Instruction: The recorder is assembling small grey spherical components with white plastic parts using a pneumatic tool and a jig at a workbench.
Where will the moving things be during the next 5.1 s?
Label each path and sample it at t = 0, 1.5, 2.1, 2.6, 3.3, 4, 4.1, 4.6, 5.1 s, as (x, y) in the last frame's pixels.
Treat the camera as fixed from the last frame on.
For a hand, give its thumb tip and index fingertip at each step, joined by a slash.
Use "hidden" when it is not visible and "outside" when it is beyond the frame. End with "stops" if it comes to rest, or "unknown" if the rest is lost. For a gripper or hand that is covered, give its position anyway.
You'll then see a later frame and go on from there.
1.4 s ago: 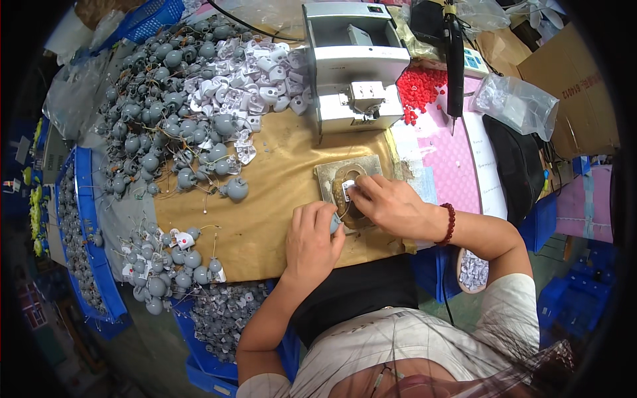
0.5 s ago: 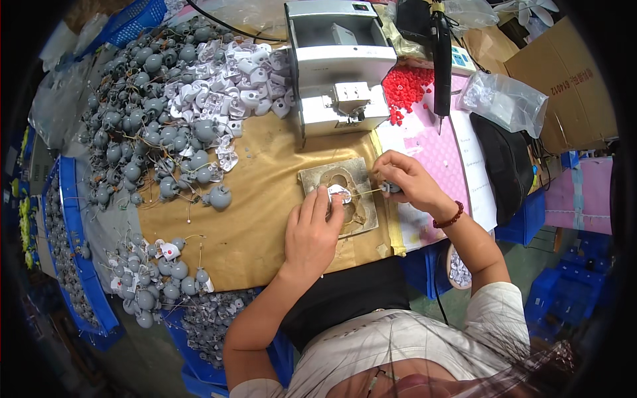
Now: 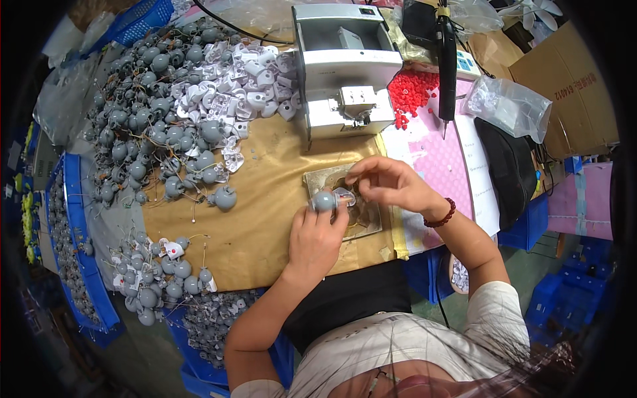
black electric screwdriver: (447, 70) (447, 70) (447, 70) (447, 70) (510, 75) (408, 82) (419, 103) (423, 167) (421, 171)
grey ball component with string: (324, 201) (371, 161) (345, 186) (341, 187) (345, 185) hidden hidden hidden hidden
left hand: (335, 224)/(339, 205) (334, 222)/(341, 202) (335, 222)/(339, 207) (339, 207)/(339, 187) stops
right hand: (366, 194)/(349, 173) (368, 174)/(359, 156) (345, 199)/(352, 182) (381, 148)/(392, 111) (467, 64)/(487, 24) (343, 139)/(359, 85) (345, 163)/(370, 89) (341, 194)/(353, 127) (347, 196)/(356, 138)

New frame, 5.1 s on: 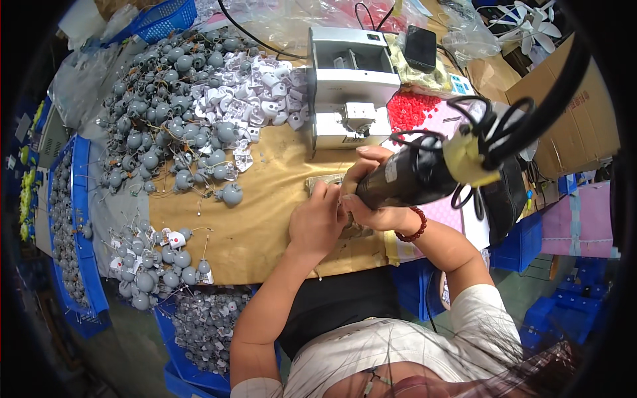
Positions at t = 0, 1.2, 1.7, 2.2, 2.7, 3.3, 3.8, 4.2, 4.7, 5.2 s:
black electric screwdriver: (410, 175) (399, 106) stops
grey ball component with string: hidden (346, 194) (140, 236) hidden hidden hidden hidden hidden hidden hidden
grey ball component with string: (226, 132) (226, 132) (226, 132) (226, 132) (226, 132) (226, 132) (253, 151) (293, 180) (323, 238) (332, 246)
white plastic part: hidden hidden hidden (245, 164) (295, 204) (343, 208) (336, 204) (344, 196) (341, 203) (337, 201)
left hand: (340, 209)/(337, 194) (342, 211)/(340, 193) (147, 250)/(133, 232) (241, 183)/(237, 166) (290, 210)/(289, 197) (347, 216)/(341, 196) (234, 146)/(241, 123) (293, 187)/(293, 147) (332, 244)/(323, 226) (335, 252)/(332, 234)
right hand: (345, 197)/(355, 144) (344, 156)/(342, 160) (431, 134)/(423, 133) (433, 134)/(429, 121) (424, 134)/(421, 125) (371, 196)/(374, 187) (347, 218)/(343, 205) (340, 201)/(341, 155) (360, 216)/(352, 209) (353, 229)/(340, 212)

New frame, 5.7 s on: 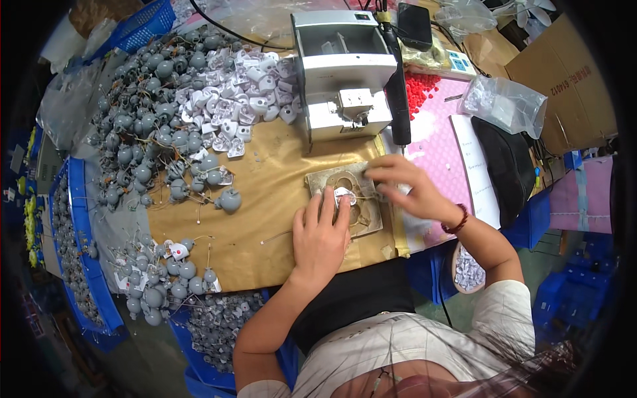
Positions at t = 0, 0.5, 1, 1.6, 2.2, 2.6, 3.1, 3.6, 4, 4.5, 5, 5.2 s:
black electric screwdriver: (398, 90) (398, 90) (398, 90) (398, 90) (454, 55) (369, 43) (396, 118) (413, 170) (403, 131) (394, 94) stops
grey ball component with string: (361, 214) (383, 183) (346, 189) (344, 187) (344, 188) (345, 186) hidden hidden hidden (348, 194) (349, 190) (346, 197)
left hand: (339, 227)/(344, 200) (336, 225)/(341, 201) (336, 225)/(340, 207) (342, 207)/(339, 187) (341, 208)/(337, 189) (342, 205)/(337, 188) (343, 206)/(339, 188) (344, 208)/(337, 192) (342, 207)/(334, 190) (342, 211)/(339, 192) (346, 209)/(341, 189) (341, 214)/(335, 193)
right hand: (382, 200)/(366, 184) (375, 192)/(371, 174) (349, 202)/(345, 174) (384, 126)/(403, 94) (392, 72)/(413, 41) (329, 62)/(338, 38) (335, 178)/(341, 120) (342, 211)/(340, 180) (350, 175)/(349, 142) (365, 172)/(360, 155) (340, 160)/(344, 161) (344, 163)/(341, 152)

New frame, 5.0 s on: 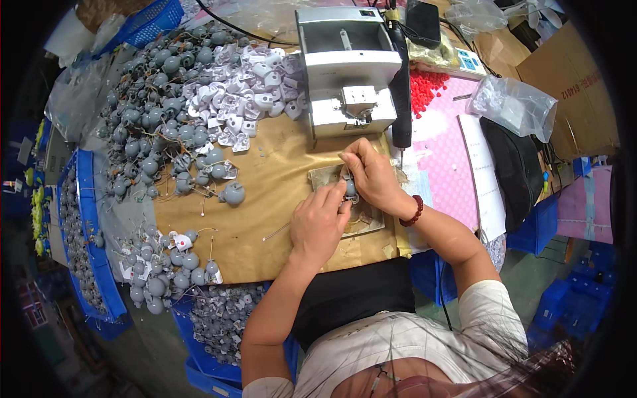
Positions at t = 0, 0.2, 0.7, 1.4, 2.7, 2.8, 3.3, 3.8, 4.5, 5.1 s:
grey ball component with string: (349, 187) (346, 194) (118, 275) hidden hidden hidden hidden hidden hidden hidden
grey ball component with string: (234, 193) (234, 193) (234, 193) hidden (229, 238) (310, 254) (322, 237) (329, 222) (328, 214) (384, 190)
white plastic part: hidden hidden hidden (262, 153) (342, 197) (342, 197) (342, 197) (340, 194) (338, 194) (343, 195)
left hand: (346, 206)/(342, 186) (341, 211)/(335, 190) (119, 268)/(107, 258) (264, 163)/(259, 155) (238, 251)/(226, 199) (311, 267)/(311, 221) (335, 241)/(325, 221) (342, 226)/(328, 206) (328, 223)/(331, 198) (335, 219)/(339, 202)
right hand: (342, 157)/(346, 157) (345, 160)/(343, 149) (447, 102)/(446, 89) (434, 104)/(434, 100) (359, 205)/(358, 174) (365, 211)/(366, 170) (358, 223)/(351, 214) (359, 211)/(346, 199) (362, 214)/(357, 202) (393, 199)/(382, 182)

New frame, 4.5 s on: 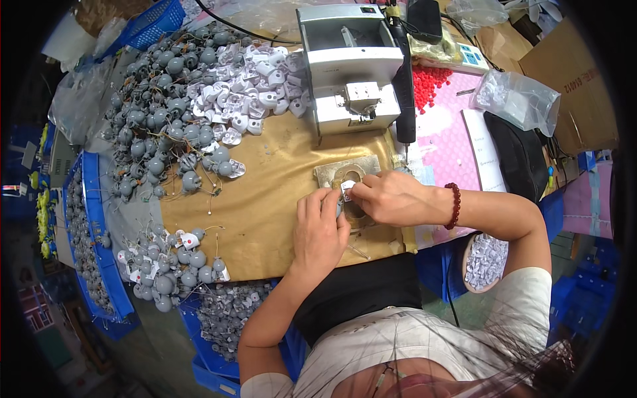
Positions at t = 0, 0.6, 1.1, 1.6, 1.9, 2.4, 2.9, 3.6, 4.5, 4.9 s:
black electric screwdriver: (404, 86) (404, 86) (404, 86) (404, 86) (404, 86) (463, 49) (389, 44) (406, 112) (409, 155) (414, 85)
grey ball component with string: (337, 209) (393, 185) (368, 180) (355, 176) (355, 179) (353, 180) hidden hidden hidden (356, 181)
left hand: (338, 218)/(340, 193) (344, 214)/(348, 197) (344, 215)/(348, 199) (348, 209)/(349, 190) (351, 200)/(350, 179) stops
right hand: (371, 209)/(366, 197) (402, 194)/(391, 177) (373, 187)/(364, 162) (357, 190)/(347, 160) (397, 105)/(416, 78) (397, 62)/(419, 36) (344, 87)/(350, 45) (341, 171)/(349, 122) (351, 198)/(348, 166) (406, 119)/(416, 92)

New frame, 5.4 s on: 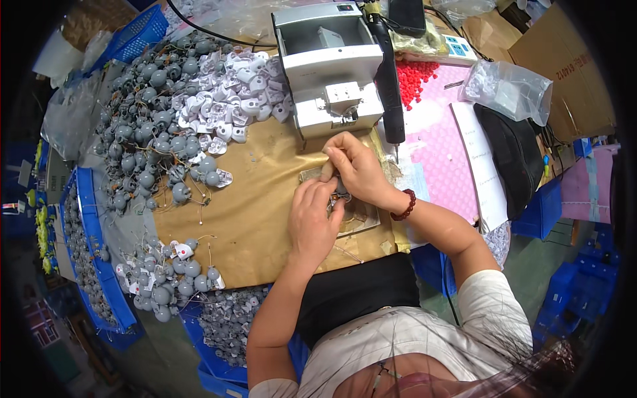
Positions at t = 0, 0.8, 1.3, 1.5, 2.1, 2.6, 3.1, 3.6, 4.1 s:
grey ball component with string: (340, 187) (133, 280) hidden hidden hidden hidden hidden hidden hidden
white plastic part: (340, 198) (117, 273) hidden hidden hidden hidden hidden hidden hidden
white plastic part: hidden hidden hidden hidden (272, 164) (334, 193) (338, 192) (331, 199) (331, 199)
grey ball component with string: hidden hidden hidden hidden hidden hidden hidden (239, 154) (255, 147)
small red plastic piece: hidden hidden hidden hidden (413, 116) (376, 154) (334, 196) stops
left hand: (339, 203)/(334, 183) (140, 277)/(124, 268) (248, 141)/(235, 134) (250, 136)/(237, 130) (282, 169)/(268, 155) (327, 207)/(317, 193) (174, 156)/(171, 144) (246, 167)/(250, 151) (234, 179)/(220, 151)
right hand: (328, 150)/(326, 154) (434, 109)/(430, 98) (422, 108)/(418, 101) (421, 106)/(420, 101) (420, 125)/(412, 115) (349, 203)/(344, 195) (354, 197)/(342, 185) (281, 177)/(261, 139) (257, 136)/(248, 123)

